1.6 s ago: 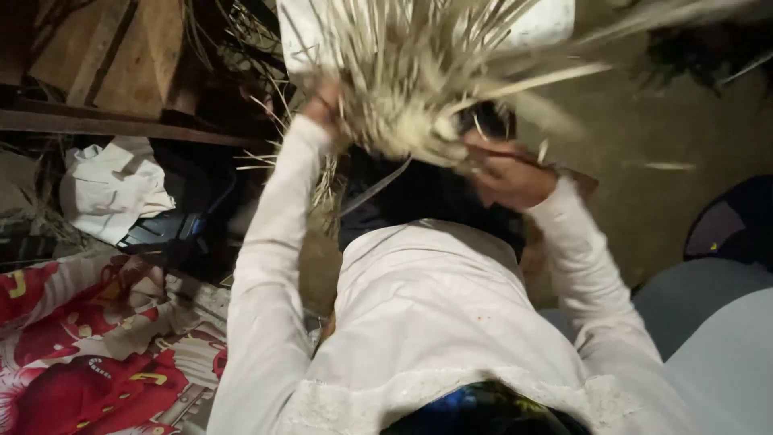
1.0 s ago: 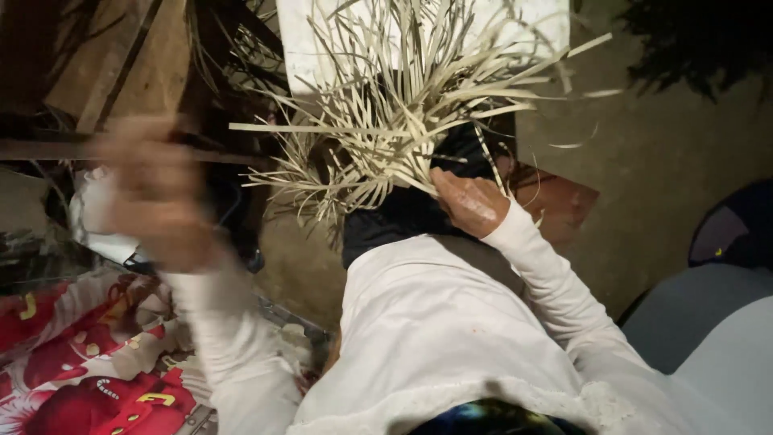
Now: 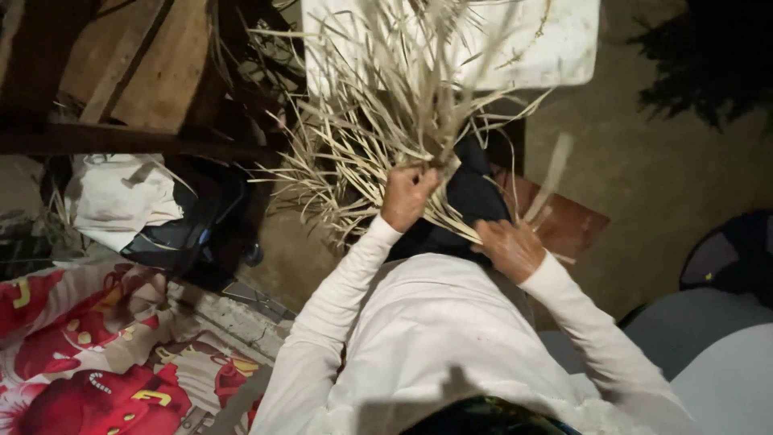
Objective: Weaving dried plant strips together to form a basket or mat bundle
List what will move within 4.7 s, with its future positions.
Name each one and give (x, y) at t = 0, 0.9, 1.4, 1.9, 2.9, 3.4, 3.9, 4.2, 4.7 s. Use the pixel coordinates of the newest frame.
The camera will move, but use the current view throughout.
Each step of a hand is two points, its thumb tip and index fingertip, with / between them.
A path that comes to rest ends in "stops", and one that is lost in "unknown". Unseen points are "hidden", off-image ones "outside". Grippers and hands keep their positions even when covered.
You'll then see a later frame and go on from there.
partly woven bundle of dried plant strips: (408, 145) (416, 140) (421, 146) (424, 142) (415, 148) stops
left hand: (424, 167)/(420, 172) (432, 175)/(429, 163) (449, 172)/(436, 181) (435, 151)/(432, 173) (421, 178)/(419, 179) (423, 174)/(425, 173) (421, 178)/(426, 175) (421, 181)/(428, 177) (432, 177)/(428, 179)
right hand: (460, 230)/(465, 222) (437, 178)/(442, 171) (435, 186)/(446, 183) (461, 175)/(454, 164) (471, 210)/(457, 193) (462, 177)/(463, 159) (451, 175)/(451, 171) (449, 187)/(445, 182) (433, 187)/(436, 184)

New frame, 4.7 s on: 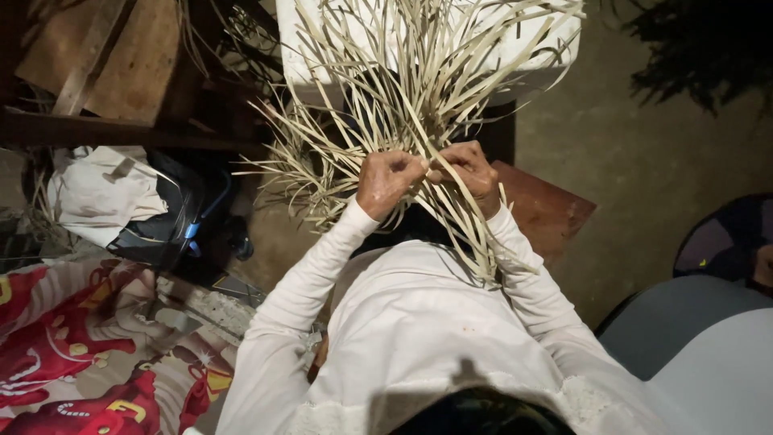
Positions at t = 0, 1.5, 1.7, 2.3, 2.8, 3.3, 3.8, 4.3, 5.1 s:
left hand: (426, 166)/(422, 169) (428, 162)/(436, 165) (430, 168)/(433, 163) (426, 166)/(438, 162) (438, 161)/(439, 163) (437, 156)/(431, 153) (435, 158)/(433, 159) stops
right hand: (427, 176)/(430, 173) (442, 159)/(446, 156) (445, 142)/(452, 145) (445, 156)/(443, 151) (450, 168)/(447, 166) (449, 150)/(449, 148) (443, 165)/(453, 159) (496, 194)/(482, 180) (483, 122)/(477, 92)

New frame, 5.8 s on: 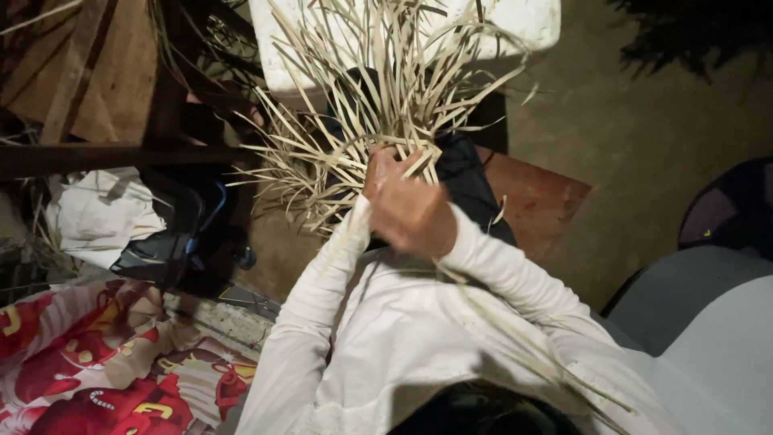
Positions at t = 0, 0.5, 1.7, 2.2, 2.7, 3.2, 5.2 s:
left hand: (423, 152)/(412, 155) (416, 148)/(400, 150) (410, 172)/(407, 184) (408, 168)/(411, 169) (415, 169)/(414, 173) (415, 164)/(414, 168) (427, 165)/(424, 166)
right hand: (371, 210)/(385, 215) (429, 156)/(420, 142) (408, 179)/(408, 163) (413, 163)/(416, 166) (428, 160)/(426, 152) (413, 159)/(413, 146) (436, 144)/(426, 145)

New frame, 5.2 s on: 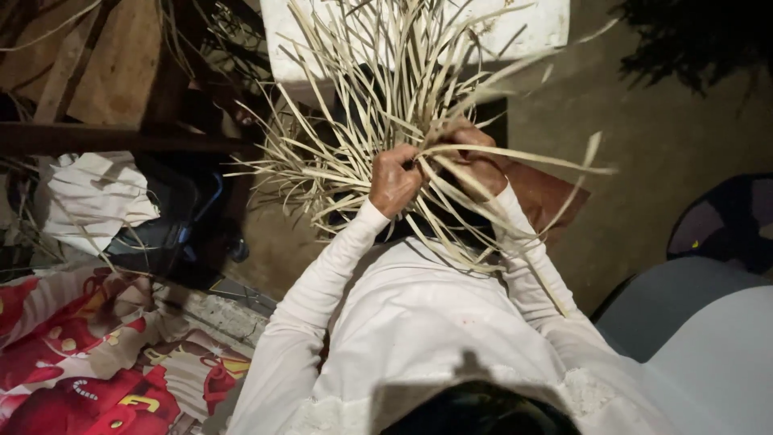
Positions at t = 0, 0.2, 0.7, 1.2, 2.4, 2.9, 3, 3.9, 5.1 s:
partly woven bundle of dried plant strips: (408, 133) (407, 132) (408, 134) (406, 132) (400, 138) (391, 143) (393, 143) (402, 138) (406, 144)
left hand: (433, 162)/(431, 163) (416, 160)/(423, 160) (429, 159)/(426, 162) (427, 161)/(426, 149) (418, 177)/(410, 186) (417, 172)/(418, 173) (418, 172)/(420, 175) (413, 163)/(408, 171) (427, 173)/(419, 185)
right hand: (442, 142)/(432, 142) (457, 155)/(449, 154) (542, 202)/(536, 174) (430, 160)/(435, 146) (427, 183)/(426, 161) (415, 171)/(415, 159) (417, 167)/(415, 159) (422, 184)/(422, 175) (456, 177)/(439, 177)

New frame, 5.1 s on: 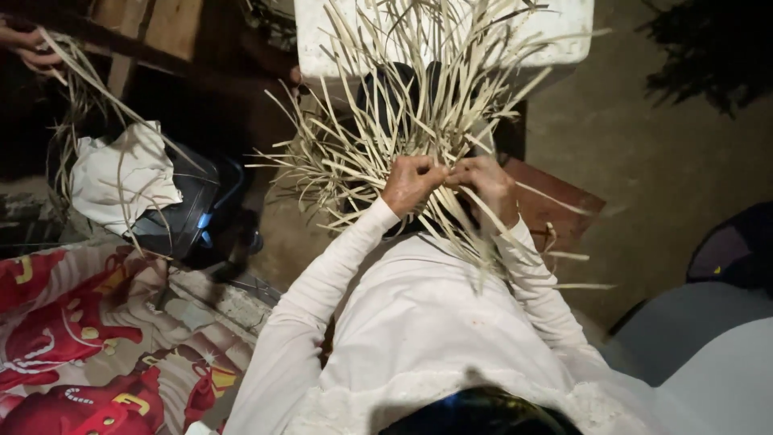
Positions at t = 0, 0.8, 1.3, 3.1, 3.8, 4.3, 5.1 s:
partly woven bundle of dried plant strips: (429, 145) (428, 142) (437, 143) (439, 139) (447, 141) (432, 151) (426, 148)
left hand: (447, 176)/(438, 187) (443, 172)/(451, 171) (456, 175)/(453, 181) (460, 176)/(463, 162) (459, 164)/(450, 178) (436, 176)/(417, 181) (429, 185)/(431, 188)
right hand: (476, 182)/(459, 180) (480, 181)/(466, 169) (460, 159)/(473, 155) (457, 185)/(460, 175) (429, 235)/(412, 223) (467, 179)/(462, 163) (437, 182)/(435, 170)

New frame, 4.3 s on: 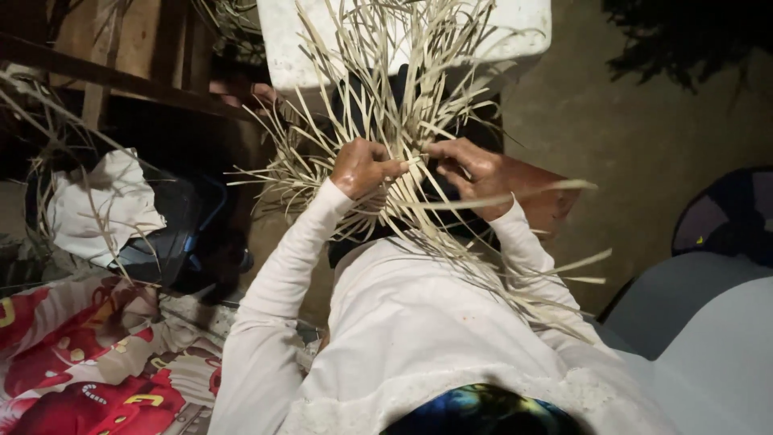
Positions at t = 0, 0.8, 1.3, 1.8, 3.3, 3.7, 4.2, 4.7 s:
left hand: (406, 170)/(389, 177) (400, 179)/(402, 182) (396, 176)/(399, 172) (406, 178)/(400, 183) (416, 183)/(412, 188) (414, 177)/(422, 174) (413, 171)/(422, 145) (414, 173)/(420, 176)
right hand: (434, 169)/(427, 153) (405, 174)/(402, 162) (410, 175)/(415, 174) (417, 203)/(412, 184) (417, 177)/(424, 169) (426, 165)/(421, 161) (426, 173)/(424, 166) (428, 174)/(434, 170)

